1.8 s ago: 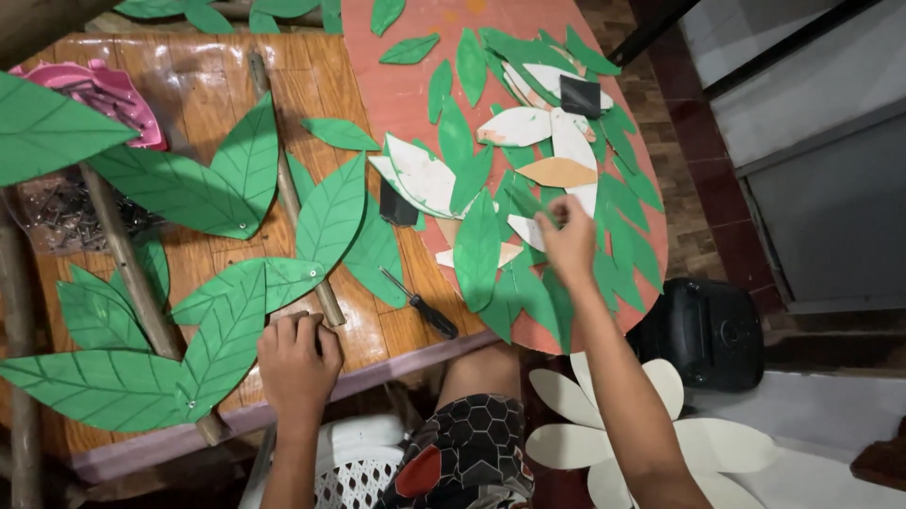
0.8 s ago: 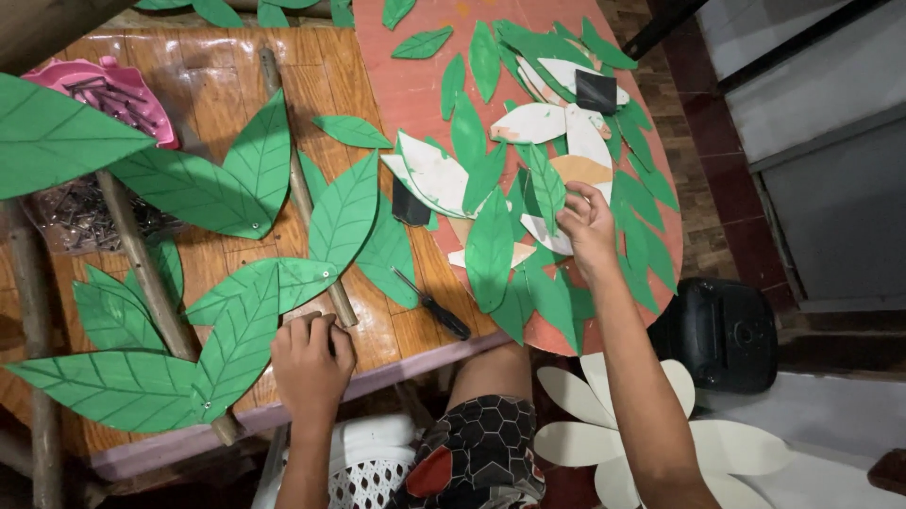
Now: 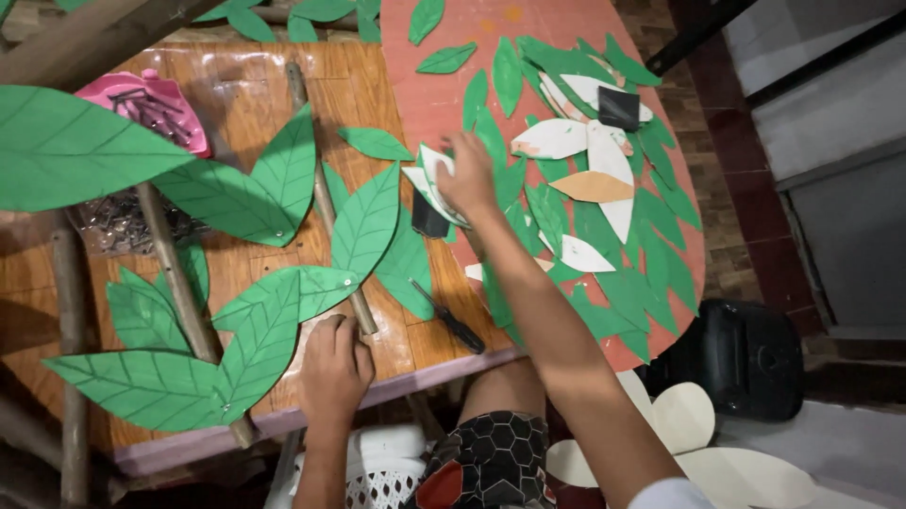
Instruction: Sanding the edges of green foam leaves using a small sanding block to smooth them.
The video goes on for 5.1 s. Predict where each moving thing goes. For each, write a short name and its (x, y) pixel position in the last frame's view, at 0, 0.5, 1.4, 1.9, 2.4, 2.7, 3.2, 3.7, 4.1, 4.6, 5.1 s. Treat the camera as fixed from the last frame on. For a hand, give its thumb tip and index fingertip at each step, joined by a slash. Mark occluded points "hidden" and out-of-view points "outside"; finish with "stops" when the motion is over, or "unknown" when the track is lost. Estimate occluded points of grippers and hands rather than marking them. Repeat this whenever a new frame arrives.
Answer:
small green foam leaf: (375, 143) (370, 141) (429, 325) (417, 285) (414, 275) (415, 280) (415, 281) (417, 270) (418, 274) (410, 287) (328, 220)
small green foam leaf: (426, 18) (426, 18) (426, 18) (426, 18) (426, 18) (426, 18) (397, 12) (385, 27) (417, 83) (465, 168) (386, 312)
green foam leaf with lavender back: (474, 99) (474, 99) (474, 99) (474, 99) (462, 79) (471, 86) (484, 98) (484, 98) (480, 93) (496, 144) (396, 289)
left hand: (352, 343)/(353, 321) (356, 340)/(359, 322) (411, 335)/(407, 314) (404, 315)/(395, 305) (402, 312)/(393, 297) (402, 315)/(394, 298) (402, 315)/(391, 299) (402, 310)/(392, 295) (402, 307)/(392, 300) (391, 307)/(386, 307) (390, 342)/(386, 320)
right hand: (441, 162)/(441, 138) (407, 154)/(410, 142) (451, 303)/(445, 300) (494, 154)/(492, 146) (461, 108)/(478, 94) (458, 76)/(489, 57) (424, 29)/(427, 7) (416, 38)/outside (472, 125)/(490, 96) (466, 195)/(492, 190) (395, 325)/(393, 327)

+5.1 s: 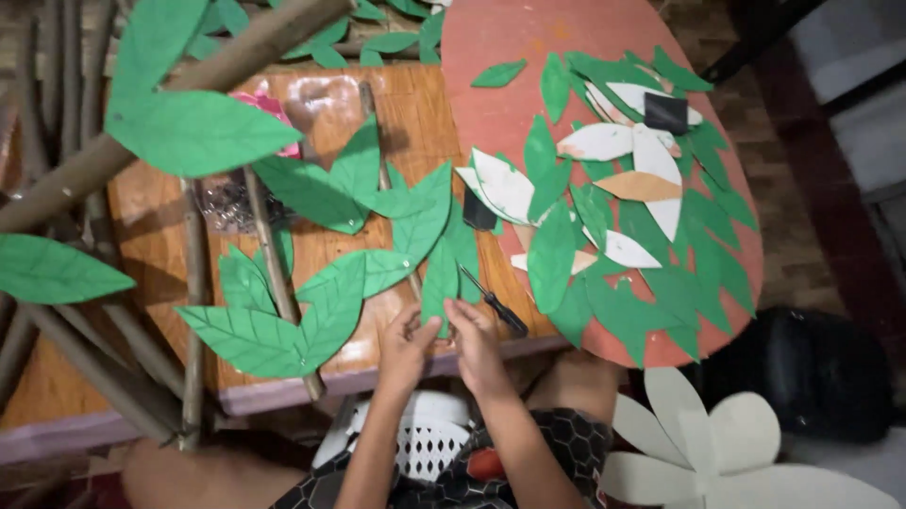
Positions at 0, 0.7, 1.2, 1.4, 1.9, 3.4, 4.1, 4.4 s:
small green foam leaf: (436, 294) (406, 302) (385, 308) (402, 303) hidden (397, 319) stops
green foam leaf with lavender back: (446, 271) (454, 297) (440, 304) (437, 304) (435, 314) (467, 308) (448, 306) (488, 262)
left hand: (438, 319)/(436, 300) (409, 340)/(403, 321) (406, 341)/(398, 329) (404, 340)/(403, 328) (420, 340)/(420, 328) (416, 345)/(405, 334) stops
right hand: (443, 303)/(442, 306) (454, 314)/(460, 309) (442, 319)/(450, 315) (437, 323)/(446, 318) (431, 329)/(438, 331) (452, 313)/(463, 313) (444, 318)/(465, 308) (486, 278)/(509, 265)

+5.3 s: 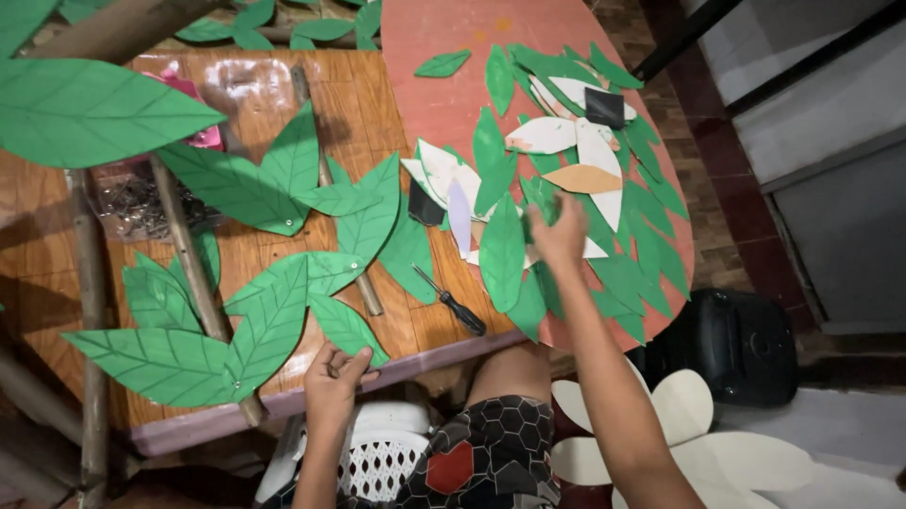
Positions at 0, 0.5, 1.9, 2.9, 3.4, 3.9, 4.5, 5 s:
green veined foam leaf with beige back: (541, 199) (541, 203) (387, 311) (407, 314) (430, 342) (408, 322) (407, 290) (395, 301)
small green foam leaf: (347, 328) (348, 329) (341, 321) (353, 321) (379, 339) (364, 328) (329, 329) (327, 335)
left hand: (366, 351)/(347, 369) (370, 349)/(353, 352) (372, 361)/(351, 341) (381, 368)/(364, 346) (404, 388)/(395, 348) (385, 373)/(376, 343) (351, 363)/(336, 347) (342, 357)/(332, 347)
right hand: (526, 208)/(548, 197) (540, 228)/(554, 226) (386, 338)/(390, 331) (423, 314)/(412, 317) (461, 304)/(429, 299) (418, 337)/(392, 319) (403, 326)/(424, 287) (426, 205)/(428, 202)

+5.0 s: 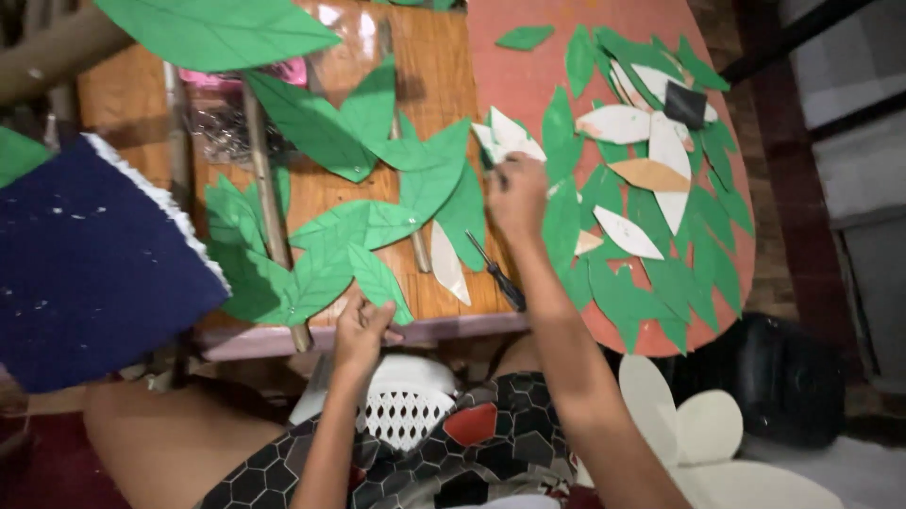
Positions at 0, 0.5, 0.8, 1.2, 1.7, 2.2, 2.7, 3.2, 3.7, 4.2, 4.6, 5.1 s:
small green foam leaf: (379, 283) (392, 279) (402, 261) (420, 285) (411, 286) (396, 283) (411, 300) (408, 309) (411, 300) (410, 295) (410, 297) (420, 304)
black sanding block: (495, 173) (495, 248) (418, 309) (426, 343) (428, 339) (417, 327) (411, 343) (416, 306) (416, 314) (414, 353) (431, 311) (449, 303)
left hand: (390, 305)/(382, 295) (402, 306)/(395, 293) (412, 307)/(413, 303) (407, 303)/(415, 310) (405, 300)/(422, 319) (390, 289)/(407, 323) (401, 292)/(412, 321) (405, 300)/(406, 334) (404, 295)/(412, 319) (400, 295)/(411, 320) (400, 295)/(410, 322) (412, 292)/(421, 325)
right hand: (494, 175)/(497, 172) (522, 247)/(527, 253) (408, 346)/(413, 334) (424, 390)/(418, 370) (409, 365)/(438, 316) (420, 355)/(394, 318) (416, 351)/(406, 345) (430, 321)/(408, 307) (435, 328)/(408, 313) (418, 374)/(399, 340) (432, 343)/(412, 335) (445, 321)/(431, 298)

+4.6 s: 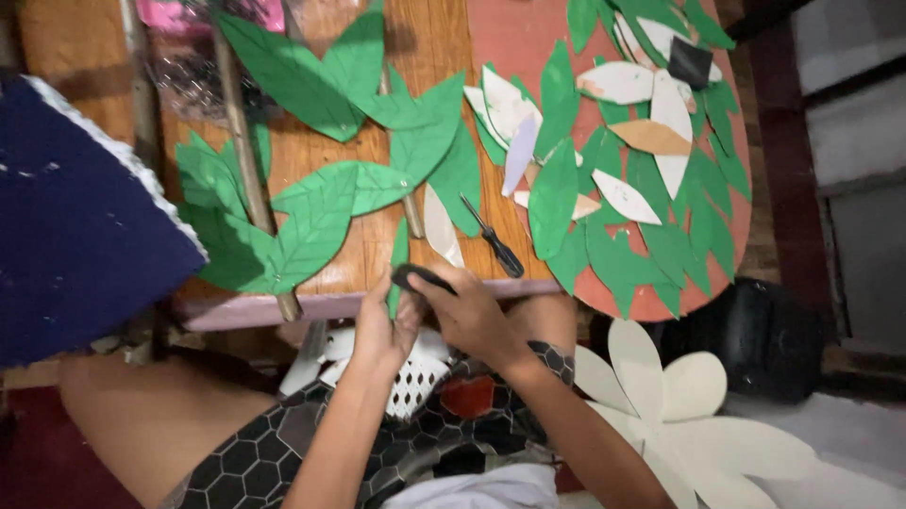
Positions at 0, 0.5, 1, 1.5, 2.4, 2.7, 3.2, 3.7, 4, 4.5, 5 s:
small green foam leaf: (398, 266) (409, 273) (397, 270) (389, 283) (409, 283) (412, 288) (422, 291) (423, 301) (427, 300) (427, 294) (393, 293)
black sanding block: (420, 280) (439, 271) (427, 273) (418, 289) (421, 299) (423, 304) (429, 290) (477, 228) (456, 245) (457, 259) (511, 229)
left hand: (387, 264)/(398, 292) (400, 261)/(410, 295) (397, 263)/(406, 262) (392, 286)/(397, 260) (401, 276)/(414, 287) (404, 276)/(419, 292) (416, 280)/(434, 294) (418, 282)/(435, 298) (419, 283)/(435, 301) (420, 287)/(432, 303) (406, 277)/(413, 290)
right hand: (422, 313)/(401, 306) (435, 290)/(420, 266) (425, 293)/(411, 267) (416, 311)/(404, 285) (432, 295)/(412, 285) (429, 302)/(406, 291) (439, 282)/(421, 270) (465, 246)/(458, 233) (459, 264)/(447, 256) (465, 267)/(460, 261) (508, 248)/(501, 229)

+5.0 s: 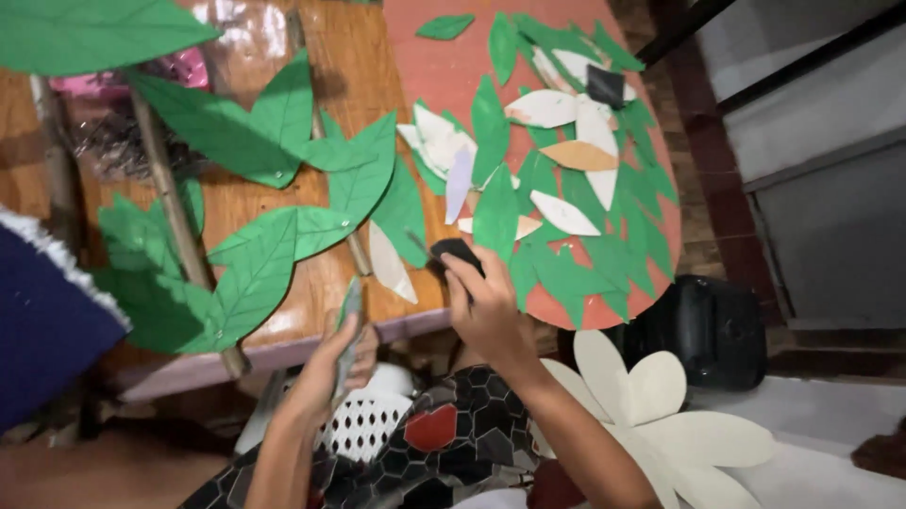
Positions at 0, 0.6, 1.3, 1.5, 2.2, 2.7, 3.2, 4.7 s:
small green foam leaf: (345, 332) (357, 335) (369, 343) (367, 330) (358, 338) (352, 331) (347, 344) (374, 358)
black sanding block: (454, 257) (373, 406) (380, 349) (368, 371) (380, 343) (352, 388) (399, 294) (455, 261)
left hand: (357, 315)/(366, 326) (341, 300)/(361, 323) (364, 307)/(379, 314) (361, 306)/(379, 312) (347, 304)/(363, 321) (336, 303)/(354, 315) (334, 303)/(353, 329) (377, 322)/(391, 345)
right hand: (454, 276)/(444, 259) (388, 384)/(367, 383) (409, 318)/(389, 308) (388, 373)/(384, 369) (389, 352)/(385, 343) (400, 315)/(391, 306) (407, 285)/(393, 276) (463, 269)/(454, 262)

